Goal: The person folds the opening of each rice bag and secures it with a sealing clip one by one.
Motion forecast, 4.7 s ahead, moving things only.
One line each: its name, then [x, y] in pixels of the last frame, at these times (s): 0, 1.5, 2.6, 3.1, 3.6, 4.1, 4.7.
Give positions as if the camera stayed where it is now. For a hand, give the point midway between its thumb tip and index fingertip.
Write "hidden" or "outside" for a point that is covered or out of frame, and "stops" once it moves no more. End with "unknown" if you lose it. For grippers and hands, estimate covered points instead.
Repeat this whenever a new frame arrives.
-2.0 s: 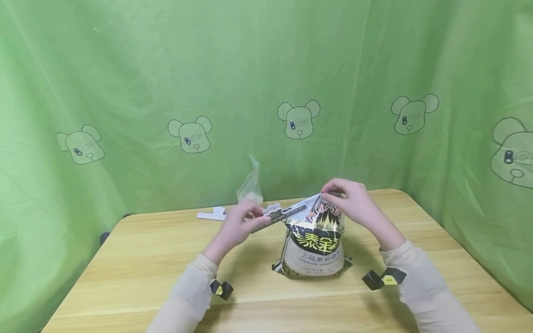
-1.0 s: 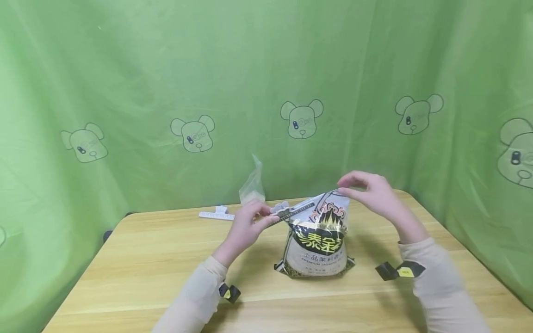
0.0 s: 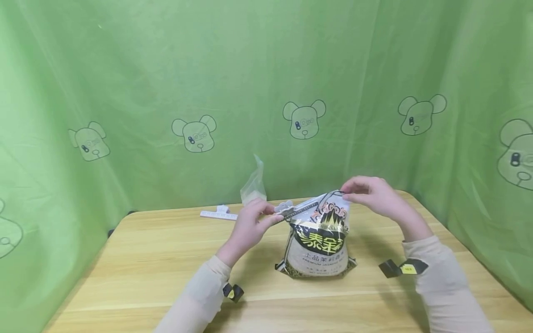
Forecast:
gray sealing clip: [290, 211] [306, 204] [313, 202] stops
left hand: [292, 215] [309, 207] [316, 204] [316, 205] [308, 200] [290, 189] [260, 178]

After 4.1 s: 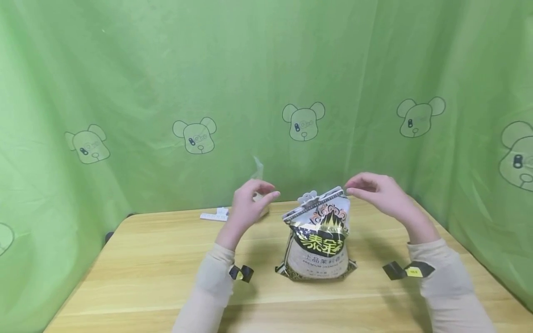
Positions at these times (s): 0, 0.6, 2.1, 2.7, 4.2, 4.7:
small clear rice bag: [258, 174] [258, 174] [258, 174] [258, 174] [250, 197] [246, 202]
left hand: [289, 190] [260, 179] [255, 192] [259, 196] [252, 203] [248, 206]
right hand: [358, 188] [354, 182] [270, 185] [264, 176] [265, 191] [265, 195]

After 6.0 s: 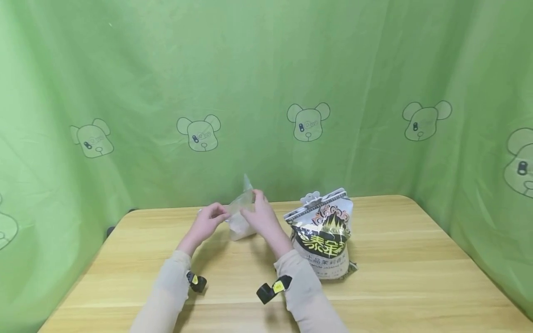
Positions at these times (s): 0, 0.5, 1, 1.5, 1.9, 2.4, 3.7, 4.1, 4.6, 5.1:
small clear rice bag: [241, 214] [234, 221] [228, 227] [227, 230] [227, 235] [228, 238] [230, 243] stops
left hand: [242, 213] [234, 218] [229, 224] [227, 228] [226, 231] [227, 235] [228, 236] [228, 235] [229, 234] [235, 222]
right hand: [261, 198] [254, 204] [250, 210] [248, 214] [249, 218] [252, 209] [248, 220] [250, 223] [253, 221] [254, 220]

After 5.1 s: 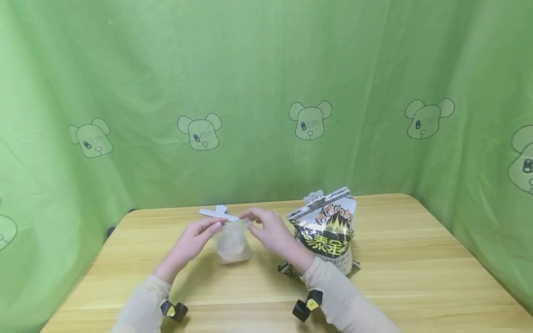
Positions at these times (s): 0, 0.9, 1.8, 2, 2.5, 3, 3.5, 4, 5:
left hand: [238, 222] [243, 224] [250, 223] [250, 223] [252, 223] [248, 225] [240, 228] [236, 229] [231, 224]

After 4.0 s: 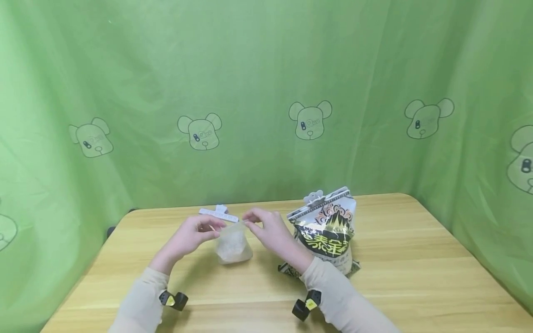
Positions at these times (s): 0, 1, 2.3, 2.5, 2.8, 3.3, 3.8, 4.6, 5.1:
purple sealing clip: [219, 213] [219, 213] [219, 213] [219, 213] [223, 213] [222, 214] [218, 218] [214, 223] [213, 224]
left hand: [236, 228] [231, 223] [236, 205] [236, 207] [240, 208] [238, 212] [230, 216] [224, 221] [222, 218]

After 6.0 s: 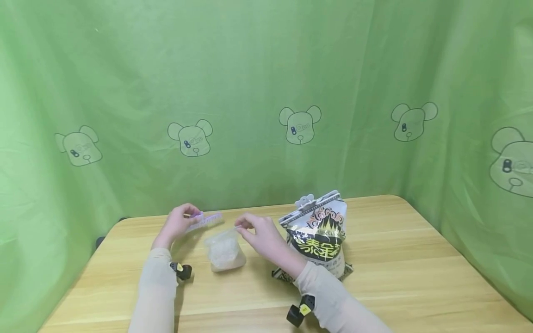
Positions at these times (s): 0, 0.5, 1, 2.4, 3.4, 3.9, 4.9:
purple sealing clip: [202, 221] [201, 210] [199, 205] [188, 220] [197, 233] [198, 236] [203, 239]
left hand: [214, 215] [212, 202] [210, 200] [199, 214] [207, 228] [207, 232] [214, 234]

